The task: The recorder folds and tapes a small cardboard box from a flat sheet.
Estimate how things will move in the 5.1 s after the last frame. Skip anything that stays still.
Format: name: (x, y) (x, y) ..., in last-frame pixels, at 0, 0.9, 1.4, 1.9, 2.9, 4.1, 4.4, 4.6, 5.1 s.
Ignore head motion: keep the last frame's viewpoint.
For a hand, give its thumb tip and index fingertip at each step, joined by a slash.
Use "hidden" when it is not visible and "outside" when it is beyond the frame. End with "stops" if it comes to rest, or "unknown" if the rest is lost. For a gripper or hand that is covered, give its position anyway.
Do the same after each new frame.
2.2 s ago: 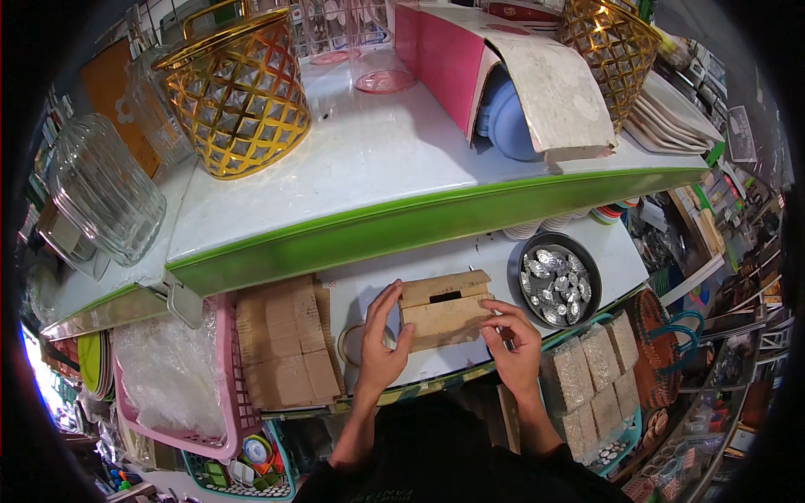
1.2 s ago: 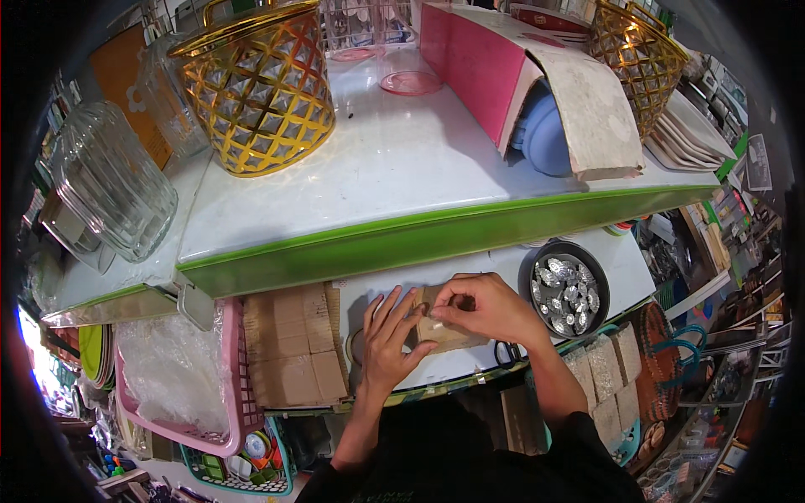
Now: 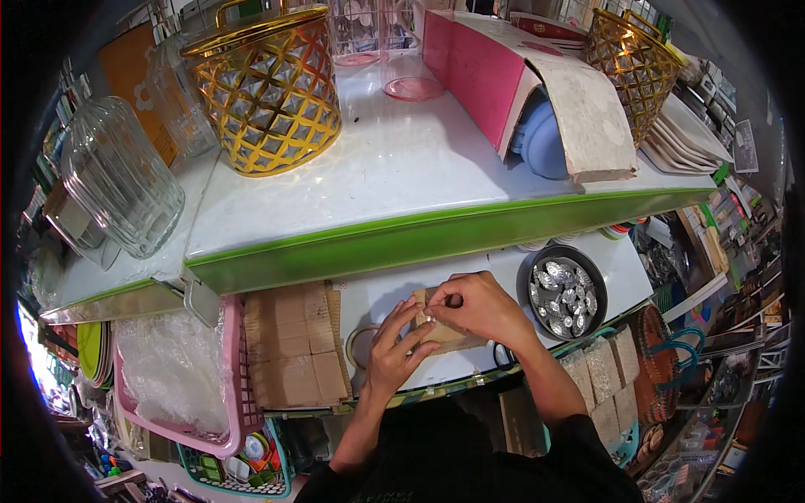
small brown cardboard box: (448, 322) (451, 321) (450, 322) (448, 323) (451, 324) (460, 314) stops
left hand: (439, 345)/(432, 322) (439, 340)/(433, 324) (439, 340)/(435, 319) (439, 342)/(434, 320) (435, 343)/(429, 323) (442, 348)/(436, 322) (444, 348)/(437, 325) (444, 352)/(437, 325) (444, 350)/(419, 302)
right hand: (433, 310)/(434, 305) (430, 303)/(441, 277) (429, 303)/(437, 274) (431, 300)/(435, 276) (441, 296)/(444, 275) (465, 320)/(472, 293) (467, 322)/(473, 296) (467, 324)/(471, 301) (451, 340)/(448, 316)

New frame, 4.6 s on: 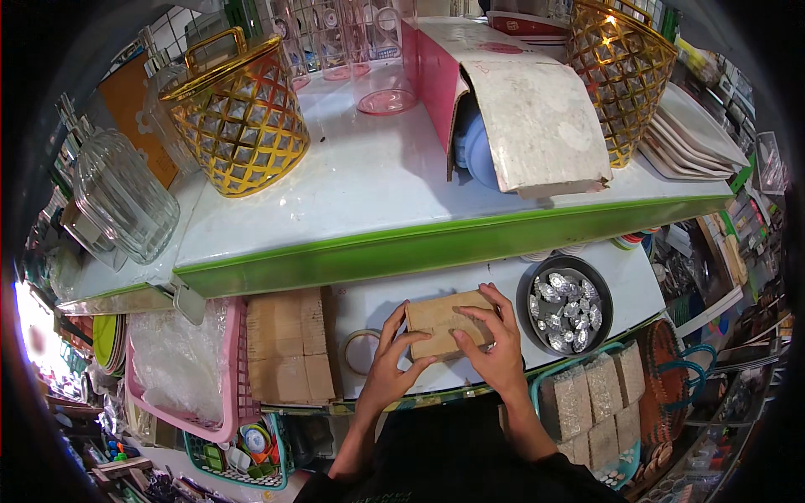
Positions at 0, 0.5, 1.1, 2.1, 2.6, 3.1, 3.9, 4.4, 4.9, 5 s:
roll of clear tape: (365, 352) (365, 352) (363, 349) (429, 383) (445, 377) (444, 370) (437, 368) (422, 368) stops
left hand: (435, 361)/(427, 334) (434, 358)/(410, 310) (410, 364)/(385, 325) (439, 409)/(426, 387) (457, 415)/(451, 377) (463, 404)/(461, 381) (462, 399)/(462, 368) (452, 397)/(443, 365) stops
right hand: (456, 334)/(461, 311) (437, 350)/(435, 326) (436, 358)/(434, 349) (441, 411)/(432, 390) (456, 410)/(450, 398) (463, 403)/(456, 394) (480, 387)/(479, 378) (466, 382)/(471, 372) stops

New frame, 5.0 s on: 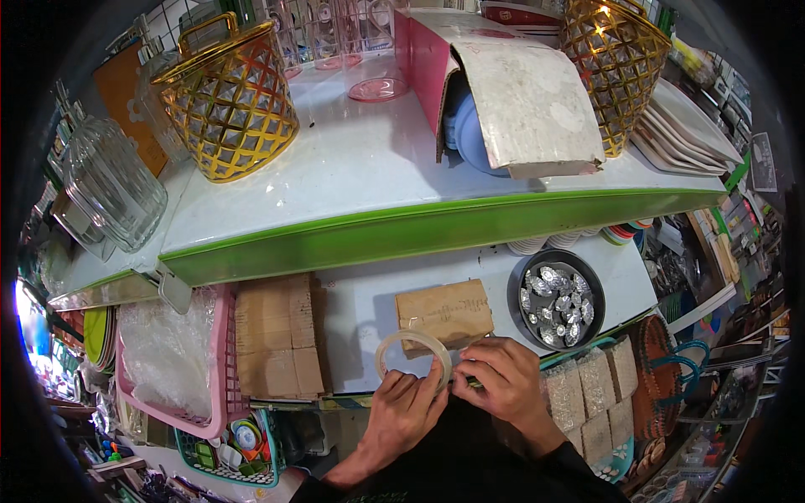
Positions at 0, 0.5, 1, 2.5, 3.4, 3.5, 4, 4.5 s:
roll of clear tape: (413, 361) (408, 365) (407, 366) (398, 368) (407, 380) (409, 376) (389, 384) (387, 383)
left hand: (442, 389)/(438, 357) (440, 394)/(425, 359) (439, 394)/(425, 361) (433, 397)/(416, 363) (423, 403)/(417, 382) (423, 402)/(404, 367) (417, 401)/(385, 368) (414, 396)/(384, 365)
right hand: (461, 372)/(467, 369) (455, 385)/(452, 368) (443, 373)/(444, 367) (429, 381)/(426, 372) (443, 360)/(448, 361) (442, 366)/(443, 358) (414, 395)/(417, 388) (415, 403)/(413, 395)

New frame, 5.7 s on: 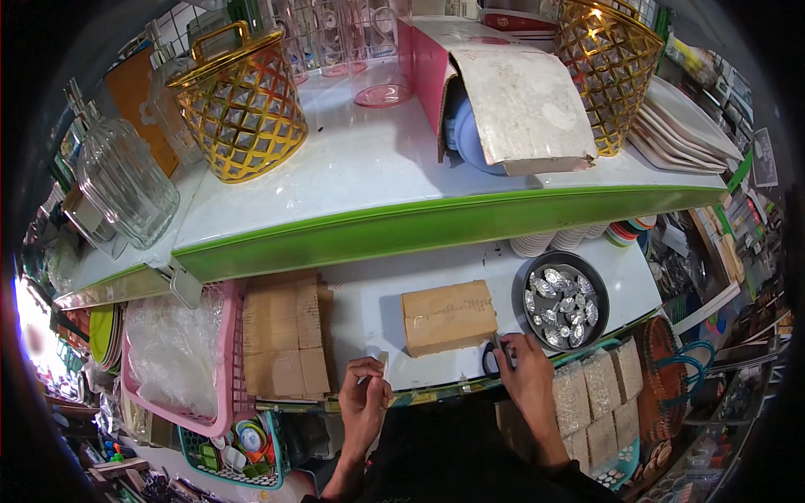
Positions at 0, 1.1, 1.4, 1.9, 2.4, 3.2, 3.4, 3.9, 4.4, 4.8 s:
roll of clear tape: (376, 377) (382, 370) (383, 369) (387, 369) (374, 366) (367, 352) stops
black-handled scissors: (499, 352) (459, 384) (452, 383) (449, 378) (472, 375) (505, 347) (503, 346) (493, 350) stops
short strip of clear tape: hidden hidden hidden hidden hidden hidden hidden (462, 394) (453, 390) (446, 348)
left hand: (378, 377)/(379, 374) (367, 363)/(370, 364) (374, 364)/(376, 366) (386, 367)/(387, 364) (358, 372)/(352, 340) (417, 387)/(381, 339) (417, 383)/(370, 333) (450, 395)/(406, 334) (457, 395)/(416, 334) (435, 359)/(413, 316)
right hand: (499, 352)/(508, 341) (492, 408)/(486, 373) (481, 405)/(471, 370) (478, 400)/(465, 367) (505, 397)/(494, 367) (501, 355)/(513, 337) (499, 354)/(511, 337) (478, 385)/(485, 358) (459, 391)/(459, 380) (458, 350)/(458, 338)

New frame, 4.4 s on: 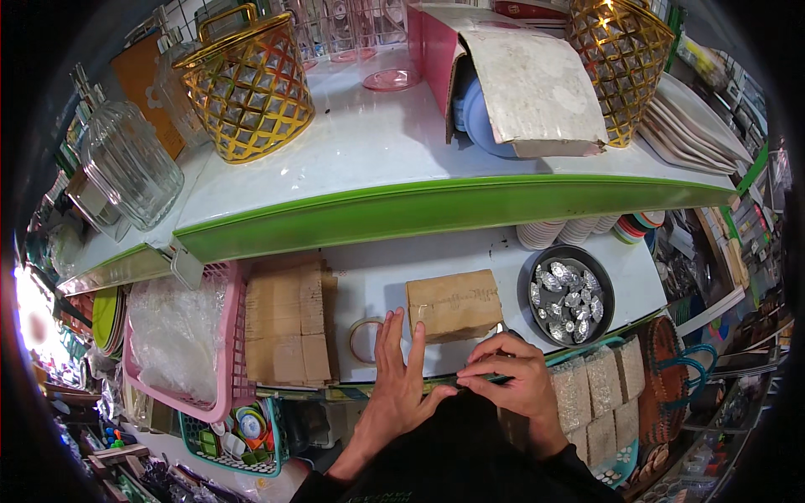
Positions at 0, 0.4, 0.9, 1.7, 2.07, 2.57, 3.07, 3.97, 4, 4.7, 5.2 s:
small brown cardboard box: (454, 306) (454, 306) (448, 312) (447, 311) (448, 312) (448, 311) (450, 311) (448, 313) (448, 313) (433, 329) (452, 316)
short strip of clear tape: (455, 381) (450, 338) (422, 312) (417, 311) (417, 310) (417, 308) (420, 306) hidden hidden hidden hidden
left hand: (458, 387)/(420, 323) (438, 349)/(417, 305) (431, 341)/(423, 318) (430, 342)/(420, 317) (429, 342)/(423, 322) (430, 342)/(425, 322) (429, 342)/(424, 322) (432, 343)/(427, 317) (432, 343)/(427, 317) (383, 309)/(390, 298) (402, 312)/(409, 309)
right hand: (462, 383)/(462, 371) (462, 340)/(462, 328) (433, 312)/(433, 303) (426, 313)/(425, 303) (425, 311)/(428, 303) (425, 308)/(428, 300) (423, 298)/(428, 271) (421, 293)/(422, 273) (421, 293)/(422, 273) (495, 306)/(455, 305) (479, 348)/(483, 288)

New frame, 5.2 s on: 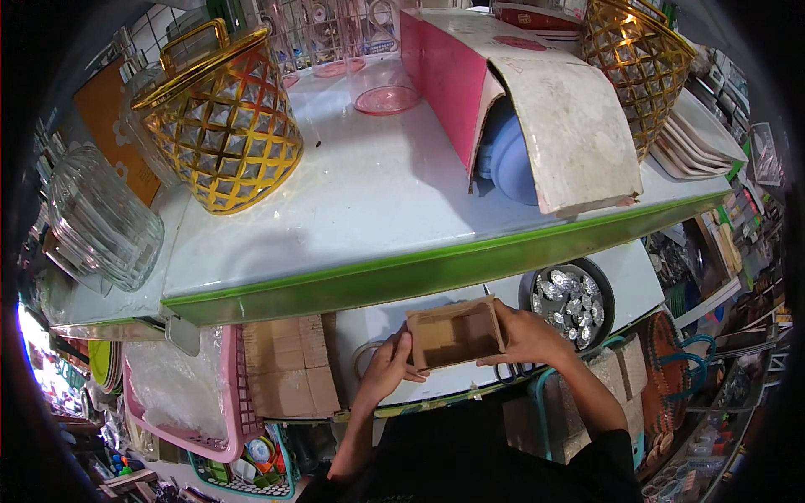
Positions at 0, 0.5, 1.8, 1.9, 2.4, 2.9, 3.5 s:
left hand: (405, 334)/(410, 327) (407, 331)/(402, 311) (453, 372)/(446, 325) (454, 376)/(443, 324) (446, 375)/(413, 311) (440, 373)/(408, 317) (438, 365)/(404, 317)
right hand: (485, 363)/(485, 303) (478, 368)/(482, 305) (451, 367)/(461, 305) (465, 364)/(479, 301) (475, 373)/(480, 306) (471, 368)/(478, 306) (467, 363)/(475, 306)

